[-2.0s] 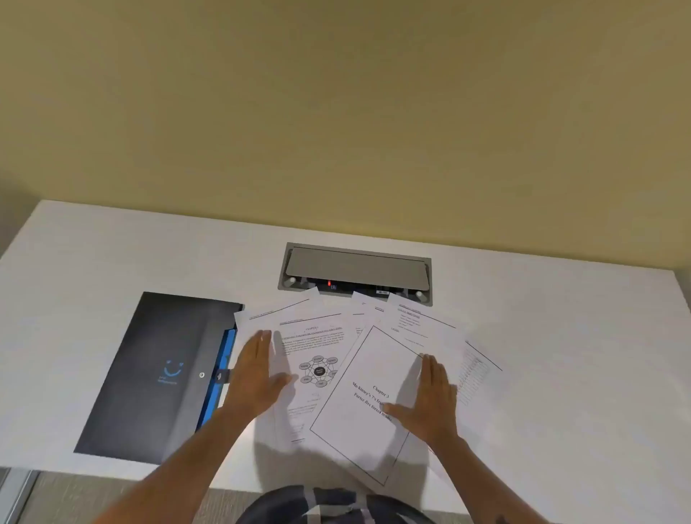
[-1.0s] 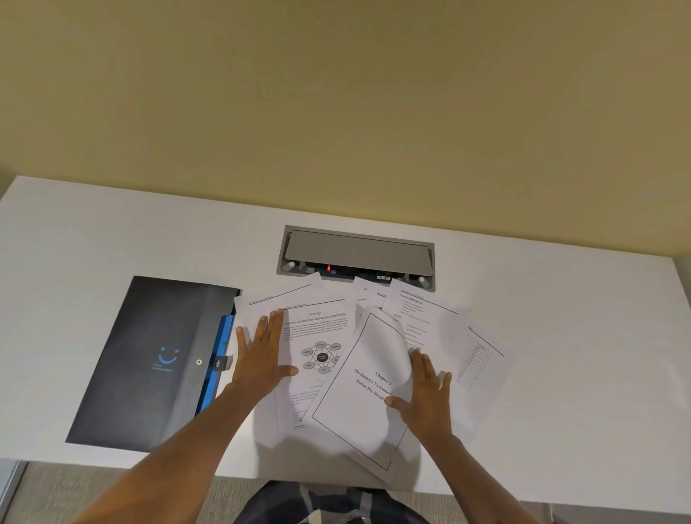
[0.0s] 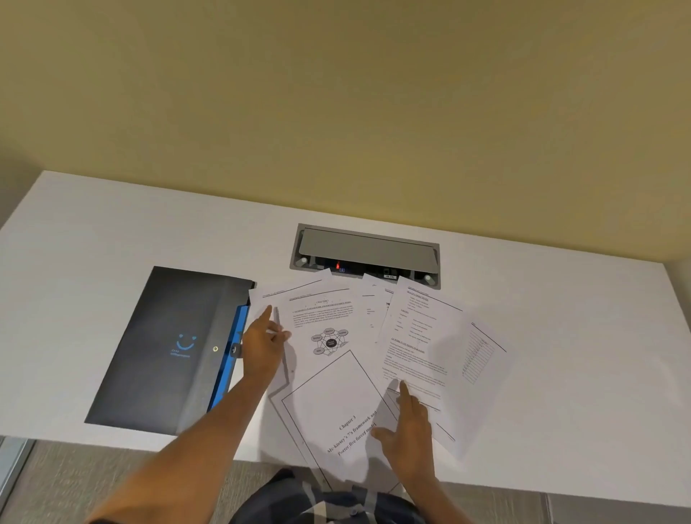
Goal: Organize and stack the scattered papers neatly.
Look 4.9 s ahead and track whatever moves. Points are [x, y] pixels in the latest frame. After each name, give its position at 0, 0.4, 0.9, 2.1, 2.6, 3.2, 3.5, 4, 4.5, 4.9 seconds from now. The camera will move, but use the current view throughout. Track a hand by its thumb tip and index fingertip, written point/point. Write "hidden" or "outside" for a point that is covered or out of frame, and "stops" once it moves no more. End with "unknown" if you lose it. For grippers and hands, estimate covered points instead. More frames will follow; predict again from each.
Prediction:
paper stack with bordered chapter title page: [347, 428] [347, 426] [345, 390] [322, 389] [332, 386] [338, 388] [335, 384] [339, 380] [361, 397] [349, 393]
sheet with list and paragraphs: [418, 348] [418, 348] [418, 348] [418, 348] [420, 347] [421, 348] [434, 354] [419, 363] hidden hidden
left hand: [287, 333]/[273, 314] [286, 343]/[260, 321] [275, 369]/[276, 357] [282, 367]/[276, 360] [290, 368]/[282, 367] [296, 371]/[288, 368] [294, 365]/[287, 359] [302, 351]/[298, 346] [328, 366]/[320, 370] [315, 371]/[299, 354]
right hand: [370, 428]/[404, 382] [383, 423]/[388, 400] [381, 385]/[386, 375] [449, 369]/[474, 346] [430, 353]/[464, 306] [438, 360]/[475, 326] [451, 357]/[463, 349] [442, 343]/[440, 330] [394, 372]/[383, 361] [430, 347]/[431, 353]

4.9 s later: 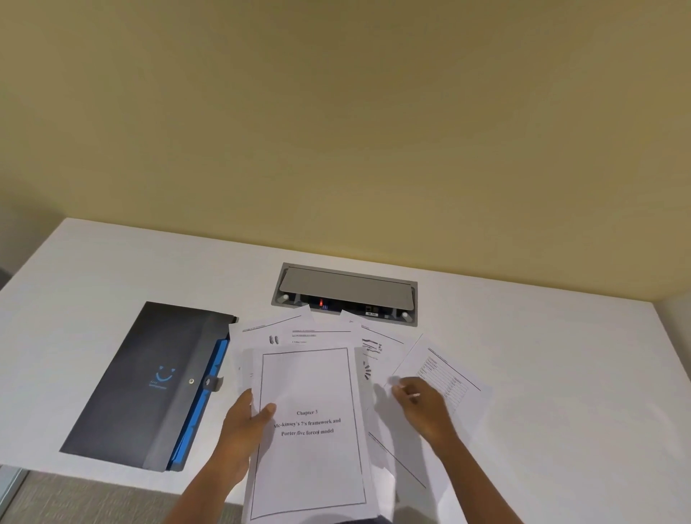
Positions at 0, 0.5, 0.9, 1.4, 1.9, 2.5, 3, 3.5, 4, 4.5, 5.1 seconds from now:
paper stack with bordered chapter title page: [309, 428] [294, 413] [299, 406] [297, 410] [303, 407] [308, 424] [277, 421] [247, 429] [242, 429] [238, 433] [239, 427]
sheet with printed table: [432, 409] [432, 413] [432, 413] [438, 414] [402, 400] [355, 413] hidden hidden hidden hidden hidden
sheet with dense text: [315, 337] [315, 337] [315, 337] [315, 337] [315, 337] [315, 337] [315, 337] [321, 371] [319, 370] [319, 372] [323, 377]
left hand: [276, 403]/[264, 387] [258, 402]/[253, 393] [265, 397]/[258, 387] [264, 397]/[255, 386] [271, 390]/[266, 377] [274, 395]/[266, 389] [242, 413]/[238, 402] [207, 430]/[207, 416] [202, 431]/[200, 416] [196, 439]/[194, 422] [197, 429]/[193, 412]
right hand: [390, 381]/[395, 388] [439, 424]/[486, 387] [442, 431]/[477, 392] [463, 423]/[469, 422] [436, 382]/[435, 371] [354, 389]/[341, 390] [330, 362]/[341, 366] [327, 391]/[365, 337] [325, 397]/[352, 342] [332, 381]/[365, 334] [350, 358]/[354, 349]

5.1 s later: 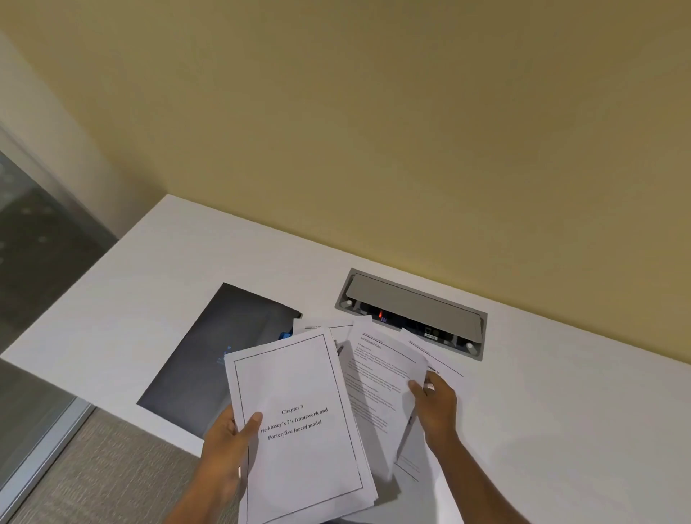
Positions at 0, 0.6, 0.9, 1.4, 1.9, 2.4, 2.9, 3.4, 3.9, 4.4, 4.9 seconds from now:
paper stack with bordered chapter title page: [297, 425] [322, 421] [332, 435] [341, 446] [316, 436] [306, 440] [324, 434] [340, 428] [343, 432] [320, 432] [284, 431]
sheet with dense text: [381, 393] [393, 437] [404, 468] hidden hidden hidden hidden hidden hidden hidden hidden
sheet with sunburst illustrations: [429, 408] [429, 408] [429, 408] [429, 408] [419, 402] [420, 403] [426, 434] [426, 436] [411, 447] hidden hidden
sheet with dark radial diagrams: [326, 330] [326, 330] [326, 330] [326, 330] [326, 330] [326, 330] [326, 330] [326, 330] [326, 330] [326, 330] [343, 375]
left hand: [259, 417]/[258, 400] [291, 403]/[298, 388] [298, 415]/[295, 421] [308, 421]/[295, 428] [278, 432]/[280, 422] [266, 440]/[268, 429] [284, 426]/[285, 413] [303, 414]/[305, 403] [301, 416]/[306, 416] [280, 420]/[282, 412] [244, 432]/[244, 418]
right hand: [411, 380]/[415, 372] [405, 371]/[396, 369] [400, 381]/[389, 377] [393, 405]/[376, 394] [423, 408]/[463, 372] [427, 420]/[468, 378] [449, 437]/[459, 413] [452, 422]/[447, 417] [402, 418]/[390, 412] [366, 402]/[352, 402] [351, 364]/[367, 325]

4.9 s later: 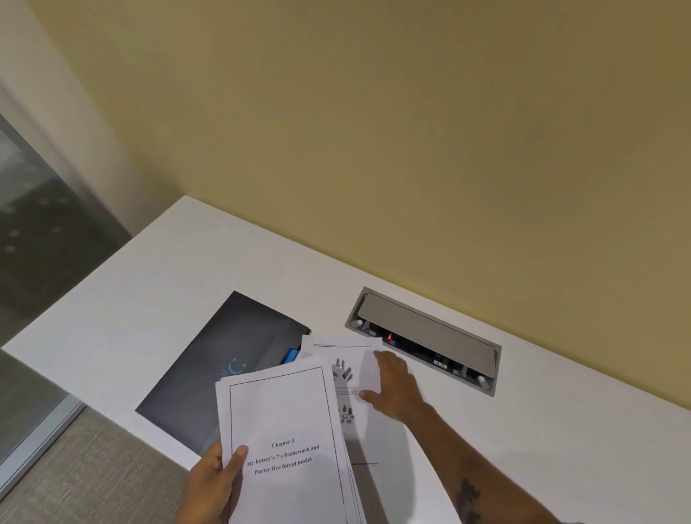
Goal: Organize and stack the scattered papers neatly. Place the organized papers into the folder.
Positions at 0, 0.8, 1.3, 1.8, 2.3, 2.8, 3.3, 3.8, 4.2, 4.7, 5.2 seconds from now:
paper stack with bordered chapter title page: [285, 456] [283, 454] [303, 453] [344, 454] [374, 442] [406, 409] [403, 419] [399, 420] [392, 420] [398, 466] [402, 475]
sheet with dark radial diagrams: [351, 402] [350, 416] [377, 445] [417, 473] hidden hidden hidden hidden hidden hidden hidden
left hand: [243, 453]/[244, 439] [244, 448]/[244, 435] [263, 445]/[265, 431] [306, 427]/[299, 440] [328, 418]/[329, 419] [364, 402]/[361, 378] [357, 415]/[356, 391] [356, 421]/[354, 396] [348, 423]/[347, 400] [261, 406]/[263, 393] [253, 427]/[241, 383]
right hand: [358, 389]/[378, 349] [362, 416]/[378, 362] [398, 437]/[394, 429] [397, 464]/[393, 450] [428, 433]/[413, 442] [438, 437]/[453, 415] [431, 449]/[441, 430] [424, 453]/[433, 435] [420, 453]/[423, 437] [429, 488]/[427, 482] [432, 507]/[429, 504]

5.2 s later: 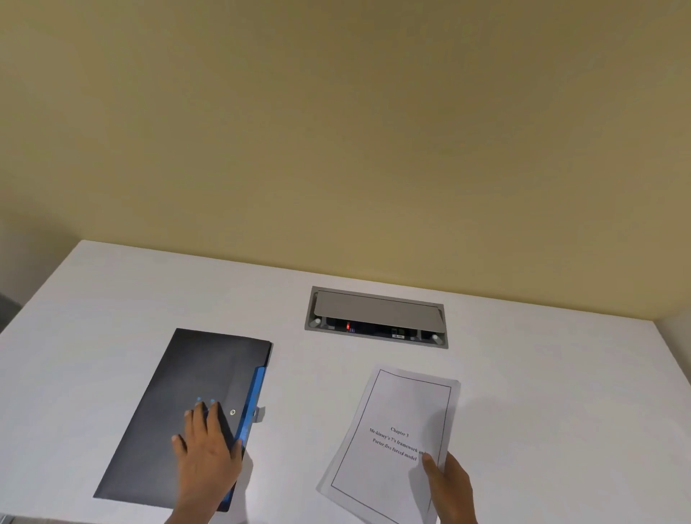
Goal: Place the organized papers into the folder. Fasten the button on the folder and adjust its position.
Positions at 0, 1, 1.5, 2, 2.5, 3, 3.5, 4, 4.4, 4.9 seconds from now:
black folder with blue smiley: [188, 416] [322, 419] [396, 420] [398, 416] [402, 415] [405, 412] [404, 412] [389, 427] [371, 429] [371, 428]
paper stack with bordered chapter title page: [395, 442] [478, 409] [520, 421] [463, 406] [430, 404] [413, 401] [410, 404] [423, 408] hidden hidden
left hand: [240, 459]/[214, 419] [324, 427]/[318, 387] [390, 424]/[389, 394] [405, 418]/[397, 392] [405, 418]/[393, 391] [399, 418]/[393, 391] [402, 419]/[392, 391] [422, 435]/[410, 412] [415, 459]/[403, 422] [395, 468]/[383, 414]
right hand: [427, 458]/[424, 456] [520, 428]/[511, 422] [553, 409]/[555, 417] [492, 381]/[487, 386] [449, 388]/[447, 386] [411, 404]/[414, 392] [415, 415]/[414, 409] [425, 415]/[420, 417] [451, 458]/[446, 467] [426, 436]/[423, 429]

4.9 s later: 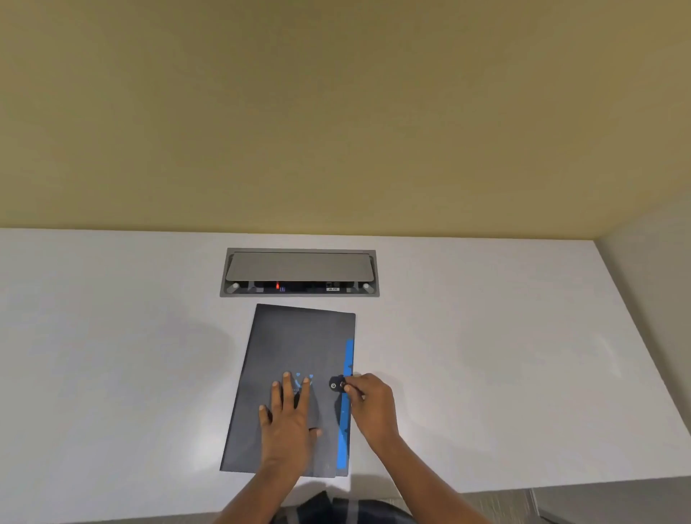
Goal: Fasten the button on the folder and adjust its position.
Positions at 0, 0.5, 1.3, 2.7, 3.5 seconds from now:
black folder with blue smiley: [292, 389] [293, 388] [293, 388] [144, 382] [141, 295]
left hand: [320, 423]/[304, 374] [319, 423]/[304, 373] [318, 423]/[303, 374] [81, 413]/[92, 409] [94, 305]/[102, 317]
right hand: [349, 389]/[347, 382] [335, 386]/[336, 382] [336, 376]/[337, 383] [183, 393]/[194, 370] [161, 316]/[194, 293]

